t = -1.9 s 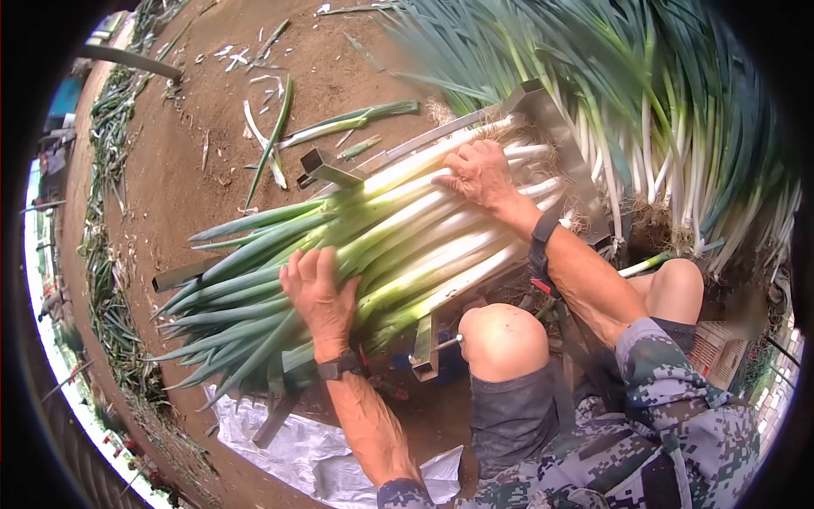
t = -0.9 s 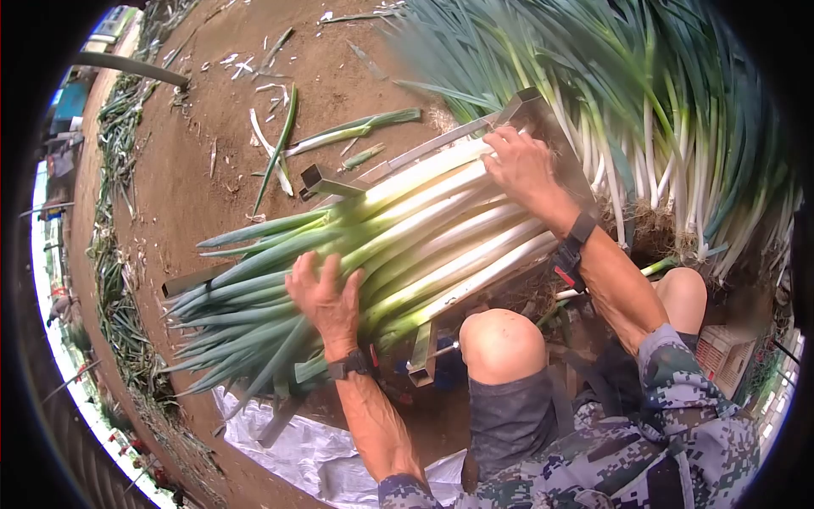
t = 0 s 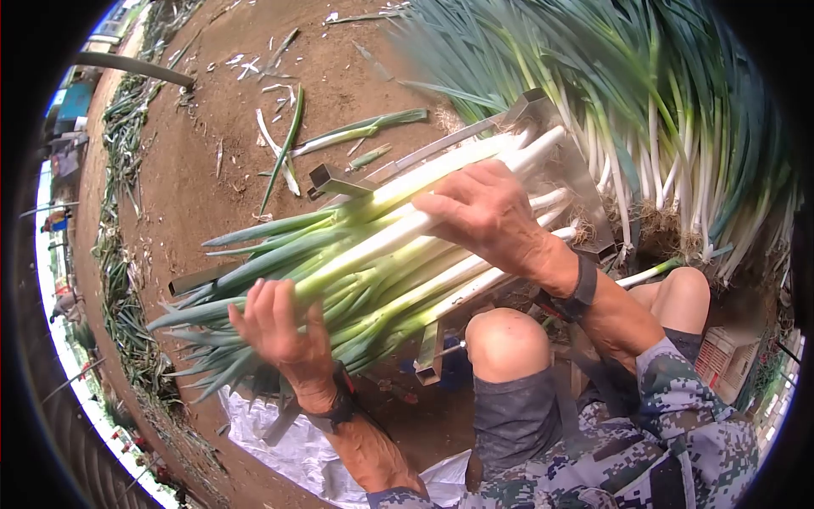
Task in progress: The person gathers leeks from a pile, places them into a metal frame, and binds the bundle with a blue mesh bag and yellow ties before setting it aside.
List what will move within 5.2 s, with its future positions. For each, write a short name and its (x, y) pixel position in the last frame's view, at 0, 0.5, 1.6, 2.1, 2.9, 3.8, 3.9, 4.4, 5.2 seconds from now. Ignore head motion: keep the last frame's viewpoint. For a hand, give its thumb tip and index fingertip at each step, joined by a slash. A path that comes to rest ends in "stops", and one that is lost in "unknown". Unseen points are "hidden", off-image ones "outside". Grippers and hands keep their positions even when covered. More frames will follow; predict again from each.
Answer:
leek: (375, 246) (401, 216) (398, 218) (381, 193) (409, 181) stops
left hand: (314, 295)/(288, 278) (336, 216)/(324, 207) (358, 264)/(335, 244) (325, 243)/(309, 225) (336, 221)/(302, 210) (357, 235)/(346, 221) (355, 236)/(343, 223) (363, 244)/(349, 225) (366, 238)/(345, 227)
right hand: (434, 228)/(420, 203) (432, 169)/(436, 154) (468, 191)/(465, 174) (456, 168)/(456, 147) (440, 234)/(433, 212) (443, 217)/(444, 215) (440, 221)/(444, 219) (479, 205)/(484, 192) (550, 139)/(549, 118)

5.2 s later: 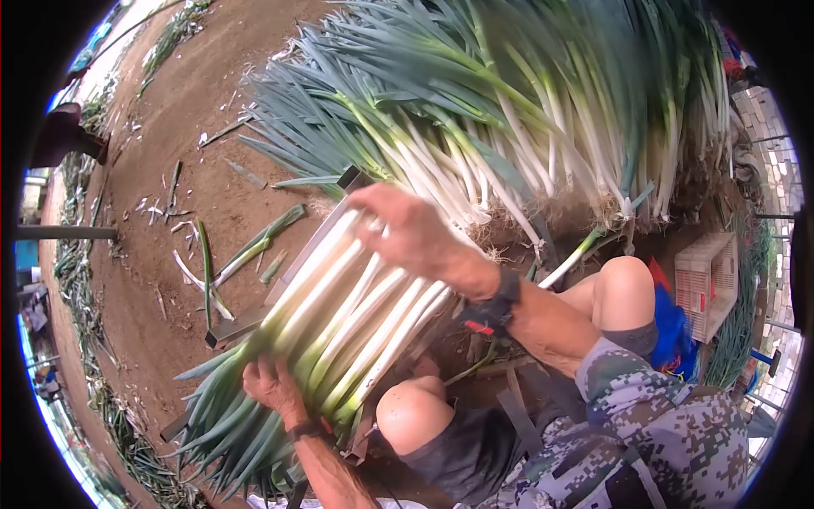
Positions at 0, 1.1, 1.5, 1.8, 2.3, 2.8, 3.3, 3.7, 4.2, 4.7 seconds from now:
handful of leeks: (404, 150) (404, 144) (461, 176) (538, 279) (635, 365) (691, 422) outside (287, 489) (278, 404) (297, 429)
left hand: (281, 356)/(262, 352) (281, 361)/(263, 354) (278, 361)/(262, 353) (242, 434)/(233, 414) (591, 355)/(616, 319) (651, 424)/(688, 358) outside outside/(249, 488) (286, 460)/(274, 457) (303, 454)/(280, 441)
right hand: (357, 231)/(356, 204) (439, 199)/(446, 188) (515, 231)/(503, 231) (602, 334)/(573, 329) (670, 425)/(637, 417) (680, 474)/(650, 450) (618, 499)/(581, 451) (351, 387)/(357, 350) (349, 360)/(331, 342) (376, 384)/(355, 375)

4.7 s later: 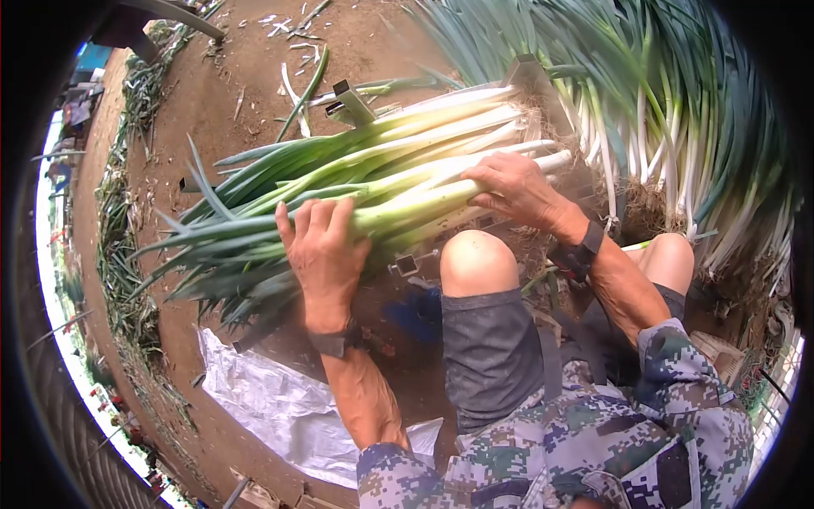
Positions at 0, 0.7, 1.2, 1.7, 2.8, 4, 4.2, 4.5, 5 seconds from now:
leek: (394, 214) (407, 237) (406, 230) (403, 229) (397, 243) (404, 234) (404, 232) (402, 209) (400, 210)
wadded dark blue mesh: (417, 316) (417, 316) (417, 316) (417, 316) (373, 316) (460, 245) (444, 254) (422, 238) (501, 198)
left hand: (353, 235)/(348, 200) (382, 261)/(372, 236) (379, 255)/(370, 228) (377, 251)/(368, 228) (378, 327)/(368, 323) (384, 262)/(374, 231) (380, 257)/(369, 231) (372, 242)/(359, 218) (367, 243)/(356, 219)
right hand: (475, 201)/(468, 178) (455, 224)/(457, 207) (463, 217)/(470, 201) (467, 215)/(463, 192) (489, 256)/(483, 240) (477, 251)/(465, 233) (455, 258)/(446, 250) (433, 238)/(429, 230) (516, 187)/(511, 184)

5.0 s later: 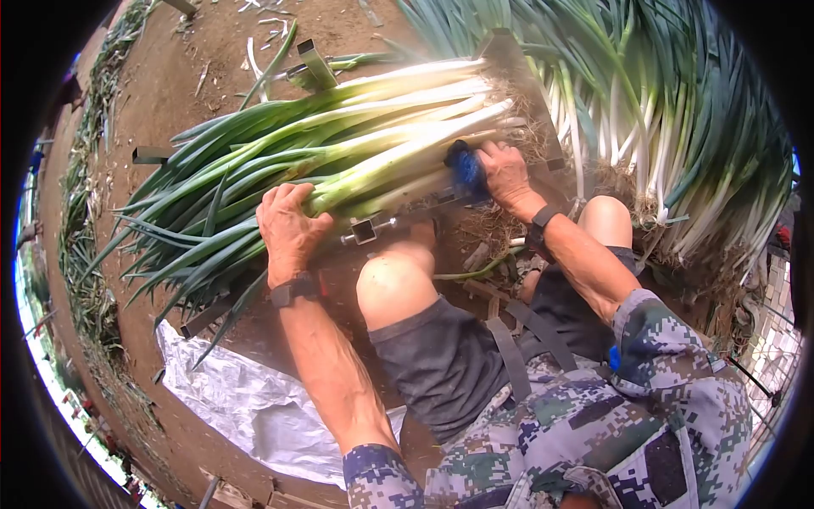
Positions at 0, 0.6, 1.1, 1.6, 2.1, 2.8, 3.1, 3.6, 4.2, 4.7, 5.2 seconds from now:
leek: (356, 181) (351, 178) (353, 177) (357, 173) (359, 174) (363, 194) (358, 201) (366, 209) (370, 195) (368, 183) (368, 183)
wadded dark blue mesh: (466, 171) (442, 201) (385, 211) (454, 215) (502, 210) (475, 303) stops
left hand: (319, 216)/(309, 190) (319, 213)/(308, 187) (320, 213)/(308, 186) (320, 213)/(308, 186) (319, 211)/(310, 184) (328, 241)/(325, 206) (322, 243)/(320, 212) (334, 232)/(333, 204) (310, 240)/(284, 227) (381, 297)/(370, 276) (538, 230)/(515, 199)
right hand: (482, 161)/(476, 157) (455, 195)/(452, 192) (402, 198)/(396, 196) (469, 205)/(463, 199) (510, 209)/(510, 204) (490, 268)/(487, 248) (432, 162)/(431, 139) (450, 176)/(458, 162) (523, 230)/(522, 209) (528, 289)/(523, 261) (673, 239)/(683, 229)

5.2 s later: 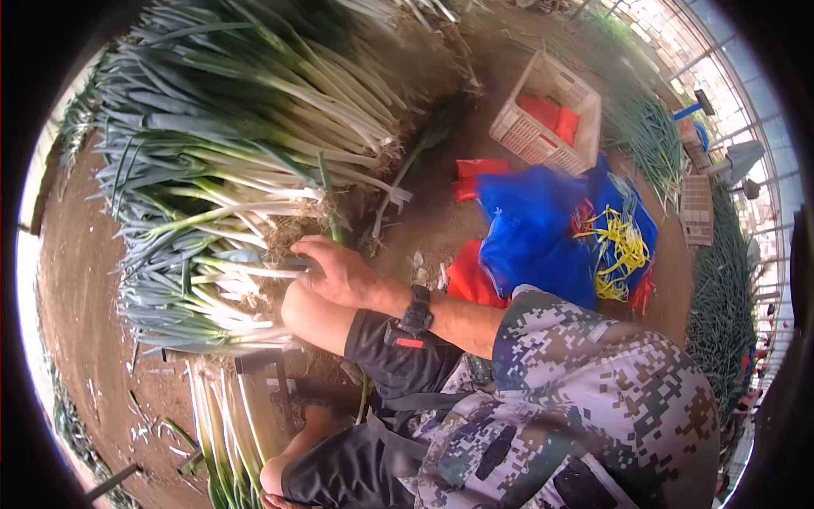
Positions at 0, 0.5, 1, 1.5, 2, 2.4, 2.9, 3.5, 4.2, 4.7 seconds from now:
leek: (261, 452) (261, 452) (261, 452) (261, 452) (261, 452) (261, 452) (261, 452) (261, 452) (283, 464) (281, 466)
blue mesh bag with yellow ties: (560, 261) (560, 261) (575, 256) (578, 242) (247, 382) outside outside (280, 462) (265, 409) (290, 460)
left hand: (282, 438)/(264, 441) (290, 371)/(264, 373) (288, 361)/(259, 362) (267, 375)/(237, 379) (290, 401)/(242, 403) (323, 441)/(302, 433) (325, 485)/(302, 457) outside (293, 498)/(280, 492) (292, 498)/(280, 493)
right hand: (304, 280)/(297, 248) (433, 271)/(438, 255) (525, 268)/(543, 276) (538, 237)/(536, 239) (336, 473)/(332, 472) (311, 425)/(279, 392) (313, 448)/(301, 435) (290, 426)/(293, 428) (260, 378)/(260, 384) (286, 449)/(289, 451)

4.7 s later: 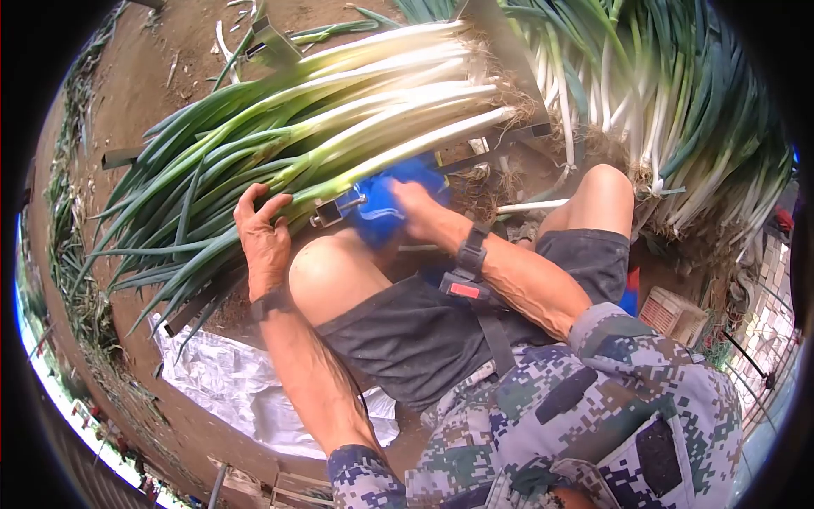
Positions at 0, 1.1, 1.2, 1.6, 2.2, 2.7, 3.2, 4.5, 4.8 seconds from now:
blue mesh bag with yellow ties: (394, 200) (520, 190) (525, 188) (459, 245) (459, 245) (459, 245) (459, 245) (459, 245) hidden
slender leek: hidden hidden hidden hidden hidden hidden hidden (618, 44) (595, 38)
left hand: (279, 222)/(285, 198) (287, 219)/(286, 195) (288, 219)/(286, 194) (301, 218)/(290, 195) (285, 165)/(272, 138) (319, 145)/(309, 130) (286, 133)/(279, 121) (281, 127)/(277, 124) (280, 127)/(274, 123)
right hand: (379, 184)/(370, 188) (513, 192)/(518, 199) (511, 192)/(517, 201) (451, 165)/(452, 147) (428, 112)/(427, 87) (392, 86)/(386, 73) (444, 80)/(436, 74) (645, 111)/(651, 113) (586, 106)/(600, 100)

